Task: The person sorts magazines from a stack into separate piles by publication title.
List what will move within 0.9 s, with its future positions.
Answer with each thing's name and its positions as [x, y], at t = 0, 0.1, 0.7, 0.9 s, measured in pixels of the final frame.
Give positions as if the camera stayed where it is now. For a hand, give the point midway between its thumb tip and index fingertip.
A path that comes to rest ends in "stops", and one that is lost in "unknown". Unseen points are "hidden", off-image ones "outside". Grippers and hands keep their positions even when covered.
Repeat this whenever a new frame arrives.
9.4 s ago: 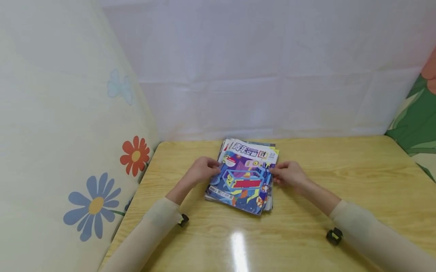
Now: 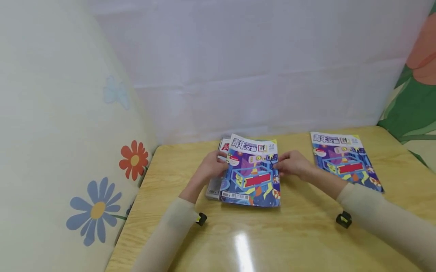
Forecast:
purple illustrated magazine: [252, 171] [253, 170] [277, 164] [286, 163]
left hand: [214, 160] [215, 159] [237, 152] [245, 151]
right hand: [261, 163] [262, 162] [285, 156] [293, 155]

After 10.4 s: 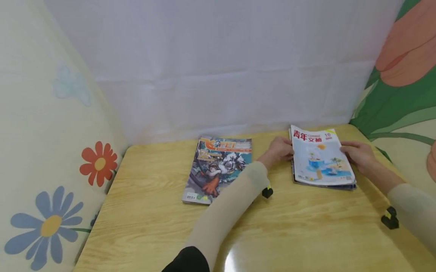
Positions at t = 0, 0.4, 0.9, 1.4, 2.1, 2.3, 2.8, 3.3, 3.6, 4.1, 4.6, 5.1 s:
left hand: [278, 150] [273, 153] [274, 153] [274, 142] [249, 143] [241, 144] [221, 149] [203, 152] [193, 152] [187, 155] [188, 158] [185, 155]
right hand: [324, 144] [324, 148] [325, 149] [317, 144] [287, 144] [276, 145] [258, 147] [244, 154] [240, 160] [235, 163] [238, 162] [237, 157]

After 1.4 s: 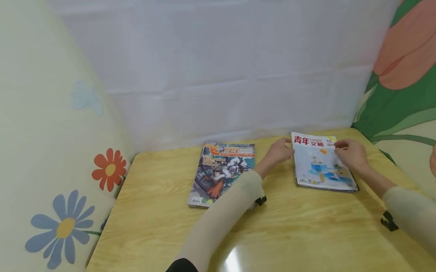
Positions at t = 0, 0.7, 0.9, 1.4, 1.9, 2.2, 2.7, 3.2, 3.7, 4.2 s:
comic-cover magazine with orange title: [223, 174] [223, 174] [223, 174] [223, 174] [223, 174] [223, 174] [224, 175] [226, 174] [224, 169] [205, 171]
left hand: [276, 145] [251, 147] [244, 148] [224, 153] [207, 156] [197, 156] [192, 159] [193, 162] [190, 159] [167, 165]
right hand: [319, 147] [288, 147] [278, 148] [261, 151] [247, 157] [243, 163] [239, 167] [241, 166] [240, 160] [222, 159]

